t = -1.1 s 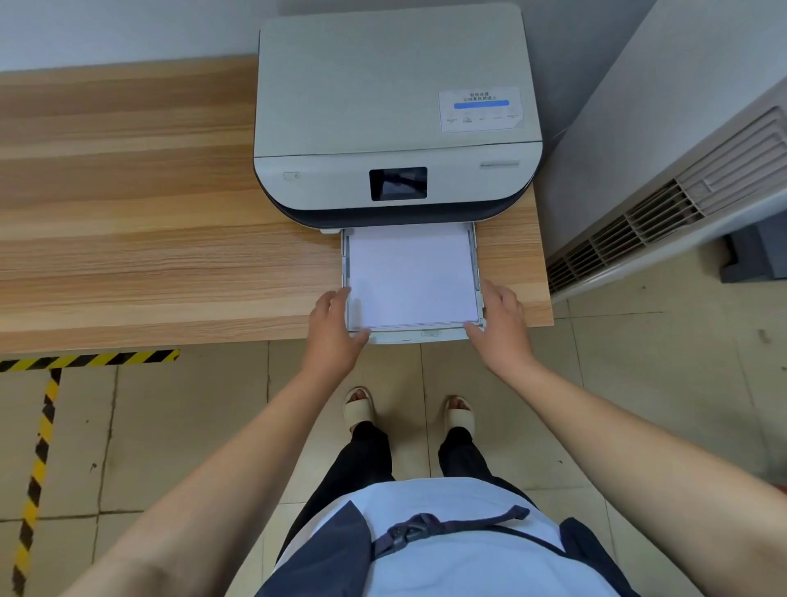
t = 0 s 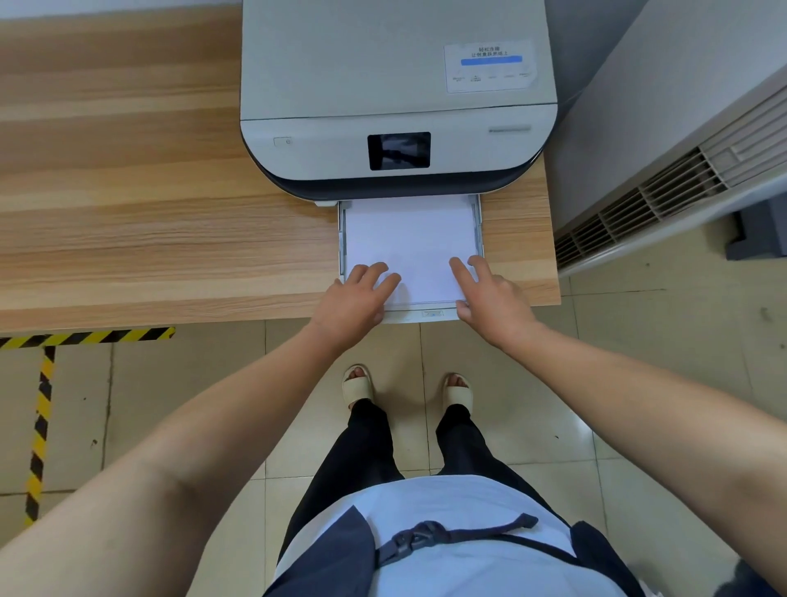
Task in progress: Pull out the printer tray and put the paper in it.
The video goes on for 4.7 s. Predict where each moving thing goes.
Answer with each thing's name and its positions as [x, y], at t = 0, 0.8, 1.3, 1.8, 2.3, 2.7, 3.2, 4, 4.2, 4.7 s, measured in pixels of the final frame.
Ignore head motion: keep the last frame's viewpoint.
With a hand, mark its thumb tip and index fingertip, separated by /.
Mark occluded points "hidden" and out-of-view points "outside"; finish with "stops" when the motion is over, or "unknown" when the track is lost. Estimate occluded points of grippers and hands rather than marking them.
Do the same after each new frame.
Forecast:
printer paper tray: [411, 260] [411, 260] [411, 260] [411, 260] [411, 260] [411, 260] [411, 260] [413, 247] [410, 233] [403, 200]
stack of white paper: [411, 251] [412, 250] [412, 250] [412, 250] [412, 250] [412, 250] [412, 250] [411, 240] [410, 225] hidden
left hand: [365, 316]/[384, 287] [367, 290]/[351, 250] [317, 245]/[330, 238] [321, 235]/[333, 229] [321, 232]/[331, 229] [326, 246]/[337, 234] [303, 278]/[313, 269] [337, 304]/[346, 296] [335, 270]/[345, 265] [333, 193]/[341, 203]
right hand: [469, 303]/[460, 263] [471, 291]/[483, 252] [491, 223]/[485, 231] [490, 214]/[479, 226] [489, 214]/[477, 232] [488, 201]/[479, 217] [517, 273]/[508, 280] [507, 266]/[482, 288] [506, 233]/[476, 260] [504, 152]/[466, 189]

